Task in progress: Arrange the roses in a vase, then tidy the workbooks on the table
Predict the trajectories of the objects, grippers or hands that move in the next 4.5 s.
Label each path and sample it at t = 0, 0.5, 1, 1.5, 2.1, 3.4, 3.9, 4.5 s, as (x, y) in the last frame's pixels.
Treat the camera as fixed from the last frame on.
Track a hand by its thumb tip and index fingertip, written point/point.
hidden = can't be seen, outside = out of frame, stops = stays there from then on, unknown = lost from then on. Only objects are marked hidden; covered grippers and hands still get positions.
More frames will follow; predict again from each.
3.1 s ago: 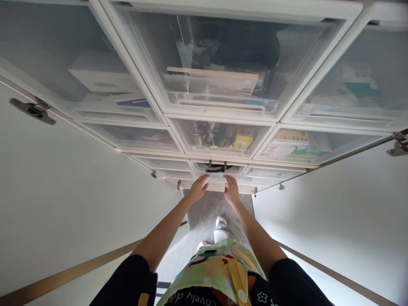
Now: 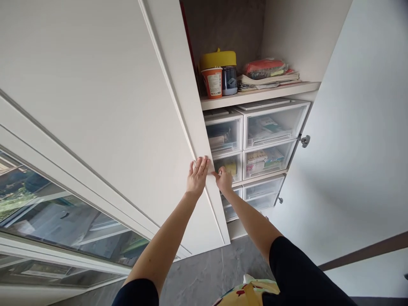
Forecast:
white cabinet door (left-hinged): (121, 119) (160, 158) (242, 183) stops
white cabinet door (right-hinged): (357, 162) (357, 162) (357, 162) outside (263, 126) (288, 178) stops
crumpled white tissue: hidden hidden hidden outside (268, 206) (203, 218) (192, 297) (192, 296)
left hand: (203, 173)/(210, 160) (216, 186)/(218, 174) outside outside (251, 219)/(250, 211) (179, 229)/(184, 217) outside outside
right hand: (213, 172)/(217, 174) (232, 185)/(234, 188) outside outside (255, 207)/(259, 208) (196, 219)/(199, 218) (191, 298)/(194, 298) (193, 295)/(192, 294)

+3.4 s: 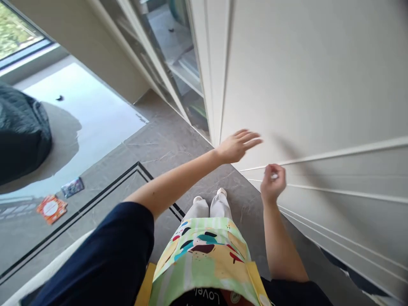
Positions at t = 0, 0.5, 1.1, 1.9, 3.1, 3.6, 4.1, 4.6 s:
crumpled white tissue: (275, 176) (203, 172) (202, 166) (196, 174) (85, 205) (91, 194) (103, 197) (86, 203)
small white printed card: (194, 169) (194, 169) (195, 167) (187, 166) (87, 239) (107, 221) (125, 217) (101, 210)
left hand: (242, 150)/(256, 145) (180, 182)/(183, 182) (195, 169)/(193, 166) (187, 168)/(187, 168) (97, 235)/(95, 234) (110, 220)/(111, 220) (126, 217)/(127, 217) (102, 207)/(103, 208)
right hand: (268, 167)/(270, 167) (202, 171)/(204, 173) (203, 166)/(203, 165) (196, 174)/(195, 175) (80, 208)/(90, 204) (88, 194)/(94, 192) (101, 198)/(105, 195) (83, 204)/(89, 202)

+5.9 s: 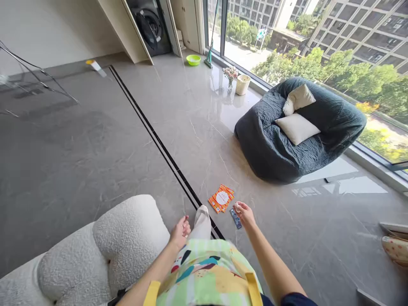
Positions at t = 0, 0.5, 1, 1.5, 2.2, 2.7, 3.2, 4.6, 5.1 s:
crumpled white tissue: (237, 206) (229, 159) (219, 163) (220, 163) (228, 161) (229, 158) (231, 158) (244, 162) (236, 156)
left hand: (187, 216)/(189, 217) (207, 143)/(204, 147) (214, 152)/(213, 155) (219, 158)/(218, 159) (217, 157)/(216, 156) (214, 156)/(213, 156) stops
right hand: (236, 205)/(238, 203) (227, 157)/(228, 159) (219, 163)/(219, 163) (222, 163)/(222, 163) (228, 161)/(227, 161) (229, 158)/(230, 158) (231, 158)/(232, 159) (244, 162)/(245, 161) unknown

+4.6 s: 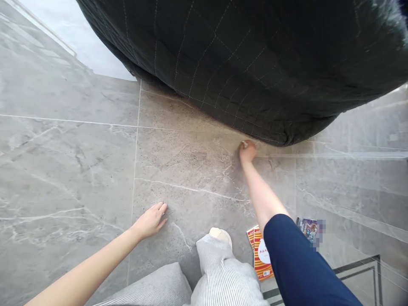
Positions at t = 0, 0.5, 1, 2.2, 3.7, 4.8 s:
crumpled white tissue: (244, 144) (226, 160) (195, 187) hidden hidden hidden

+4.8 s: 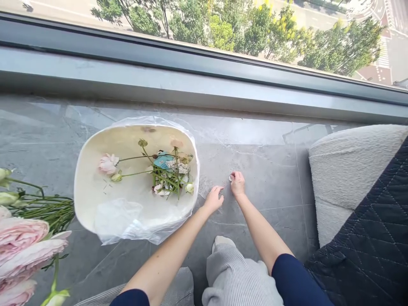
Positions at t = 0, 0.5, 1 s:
small white scrap: (231, 177) (232, 174) (164, 170)
left hand: (222, 196)/(225, 189) (223, 189)/(226, 184) (232, 167)/(231, 153)
right hand: (232, 175)/(231, 177) (232, 171)/(232, 171) (231, 130)/(226, 131)

